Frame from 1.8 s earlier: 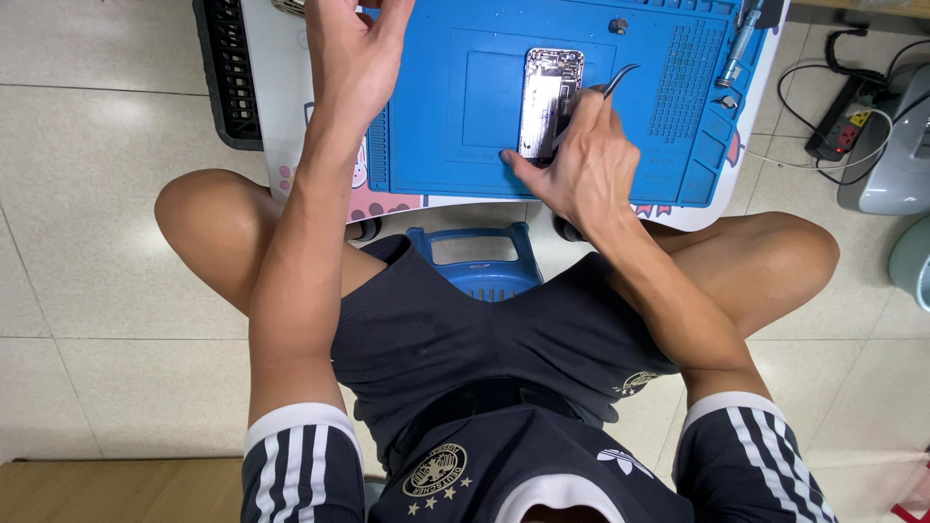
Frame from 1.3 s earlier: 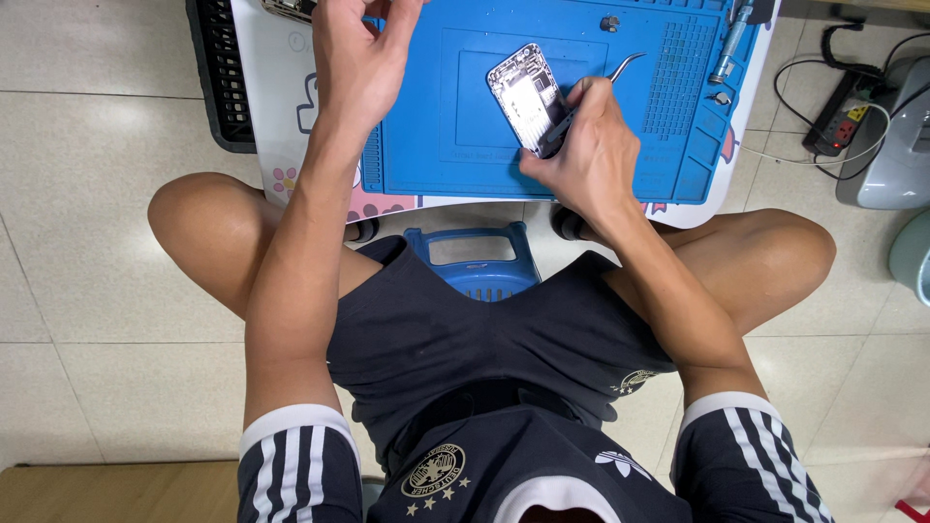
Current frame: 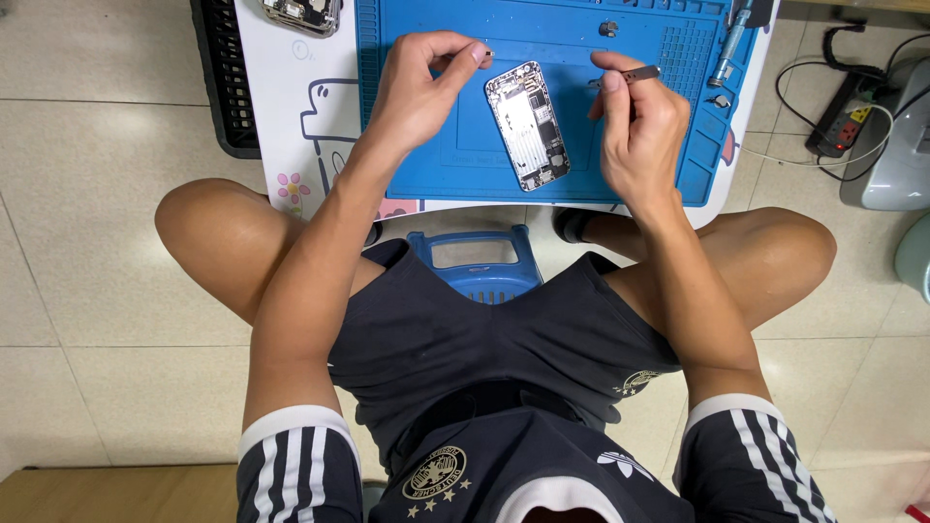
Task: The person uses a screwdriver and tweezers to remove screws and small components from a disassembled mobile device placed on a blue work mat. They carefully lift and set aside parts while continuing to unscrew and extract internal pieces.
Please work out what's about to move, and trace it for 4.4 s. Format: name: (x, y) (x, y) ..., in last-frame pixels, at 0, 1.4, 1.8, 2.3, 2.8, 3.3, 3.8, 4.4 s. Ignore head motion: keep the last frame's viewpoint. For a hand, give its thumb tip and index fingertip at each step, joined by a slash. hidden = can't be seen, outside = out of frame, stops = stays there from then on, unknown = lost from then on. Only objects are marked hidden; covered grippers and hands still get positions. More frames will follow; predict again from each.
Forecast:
curved metal tweezers: (625, 77) (590, 88) (581, 98) (558, 130) (543, 129) (539, 114) (519, 80) (515, 82)
small metal bracket: (488, 55) (499, 58) (512, 65) (508, 73) (511, 75) (511, 55) (492, 33) (491, 35)
left hand: (480, 49)/(491, 55) (494, 57)/(506, 60) (501, 63)/(517, 69) (503, 70)/(519, 78) (507, 74)/(522, 82) (476, 45)/(481, 38) (467, 74)/(460, 41) (466, 75)/(464, 34)
right hand: (614, 73)/(593, 57) (574, 86)/(569, 64) (563, 98)/(565, 77) (543, 126)/(549, 107) (526, 131)/(532, 117) (526, 113)/(531, 96) (506, 80)/(509, 64) (504, 80)/(506, 66)

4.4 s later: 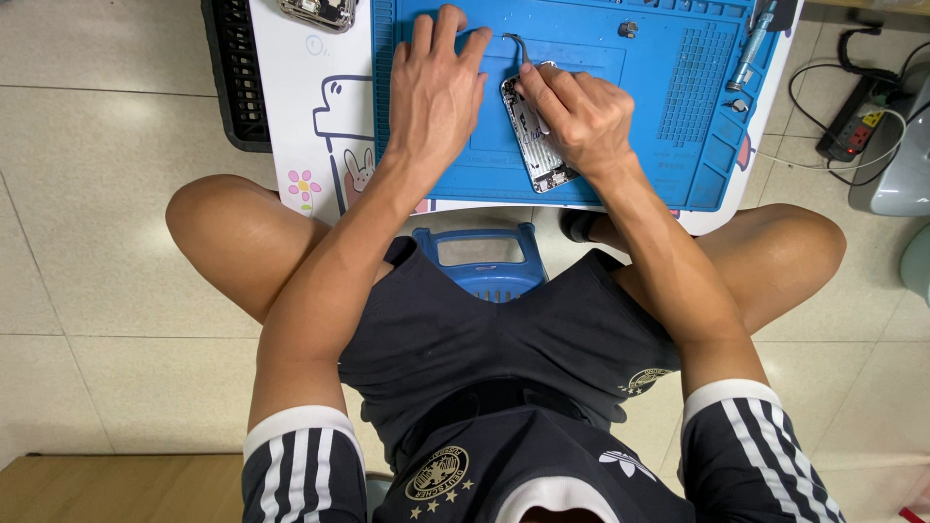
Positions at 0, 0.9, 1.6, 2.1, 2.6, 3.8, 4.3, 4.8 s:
curved metal tweezers: (532, 83) (534, 82) (555, 71) (554, 75) (555, 76) (625, 82) (605, 100) (588, 105)
left hand: (481, 74)/(481, 33) (472, 77)/(501, 31) (474, 68)/(501, 27) (477, 69)/(501, 26) (477, 70)/(501, 29) (528, 118)/(496, 88) (514, 116)/(513, 75) (517, 110)/(522, 79)
right hand: (520, 81)/(524, 66) (519, 77)/(524, 65) (540, 58)/(542, 49) (538, 60)/(539, 56) (539, 60)/(540, 57) (601, 72)/(607, 76) (586, 94)/(583, 81) (570, 102)/(566, 95)

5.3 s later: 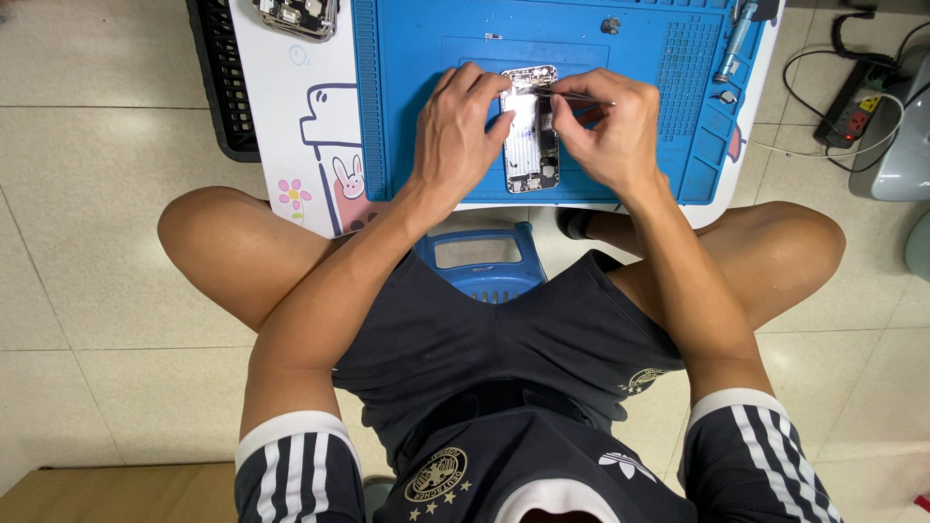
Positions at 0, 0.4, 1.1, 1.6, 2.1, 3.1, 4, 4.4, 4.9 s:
curved metal tweezers: (575, 97) (572, 97) (589, 88) (594, 100) (596, 105) (603, 117) (611, 153) stops
tiny thin phone component: hidden hidden hidden (524, 81) (530, 83) (536, 84) (538, 124) stops
left hand: (508, 114)/(505, 87) (509, 115)/(506, 86) (511, 103)/(508, 88) (517, 77)/(550, 88) (522, 86)/(541, 93) (524, 94)/(537, 88) (529, 126)/(540, 120) stops
right hand: (557, 97)/(551, 93) (555, 97)/(551, 91) (565, 85)/(559, 83) (563, 92)/(563, 93) (566, 93)/(567, 94) (577, 100)/(578, 103) (575, 144)/(572, 146) stops

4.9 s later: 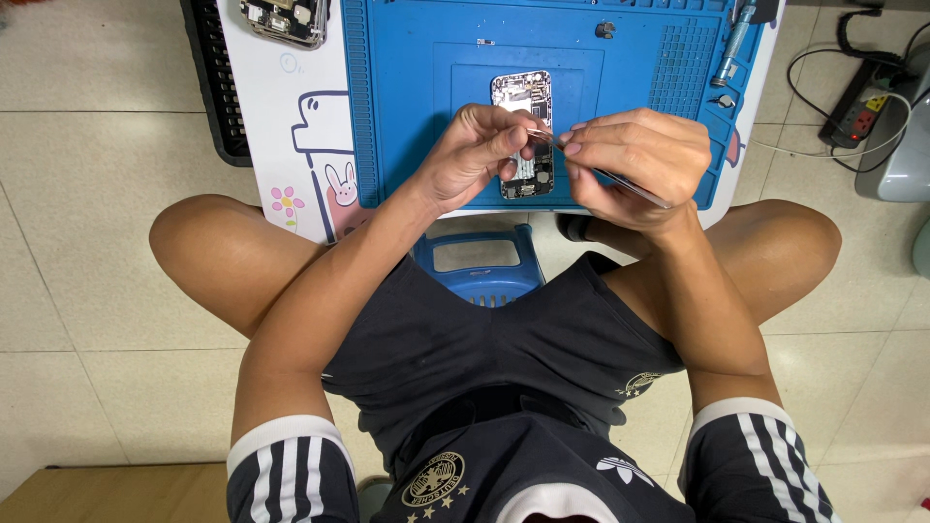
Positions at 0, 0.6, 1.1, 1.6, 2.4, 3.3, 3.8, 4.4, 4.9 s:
curved metal tweezers: (602, 169) (597, 177) (597, 177) (599, 160) (603, 119) (550, 149) (545, 154) (545, 156) (584, 131)
tiny thin phone component: (532, 131) (534, 133) (536, 131) (534, 118) (543, 74) (495, 111) stops
left hand: (524, 133)/(537, 125) (525, 134)/(534, 128) (527, 133)/(536, 127) (525, 123)/(539, 115) (477, 69)/(523, 63) (450, 71)/(523, 34) (456, 68)/(529, 35) (465, 69)/(533, 39) (461, 50)/(509, 21)
right hand: (563, 154)/(562, 161) (563, 153)/(565, 168) (563, 148)/(565, 166) (564, 138)/(563, 151) (578, 103)/(575, 106) (527, 133)/(524, 139) (525, 131)/(520, 139) (521, 130)/(519, 137) (558, 107)/(551, 115)

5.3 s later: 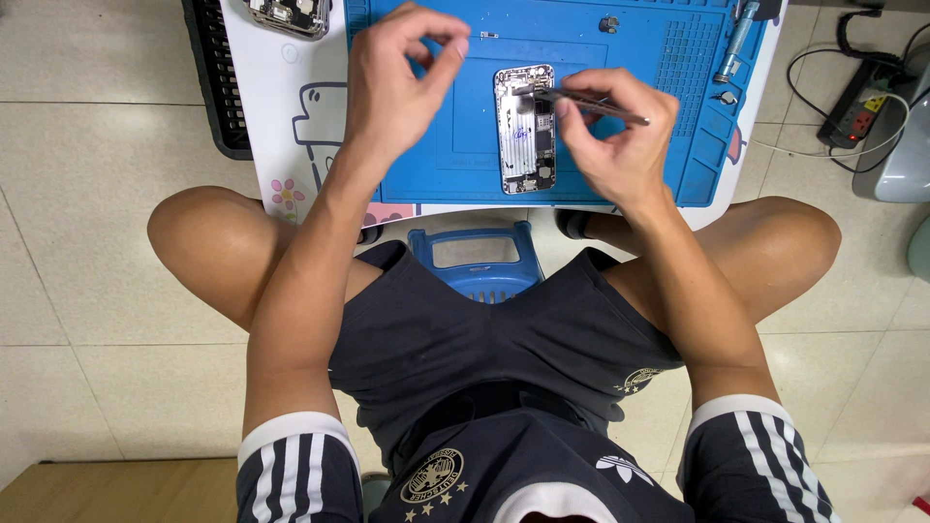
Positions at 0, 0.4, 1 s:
curved metal tweezers: (590, 103) (534, 116) (529, 122)
left hand: (460, 39)/(465, 35) (467, 101)/(465, 76) (468, 108)/(465, 73)
right hand: (563, 94)/(565, 90) (511, 116)/(510, 108) (506, 120)/(506, 116)

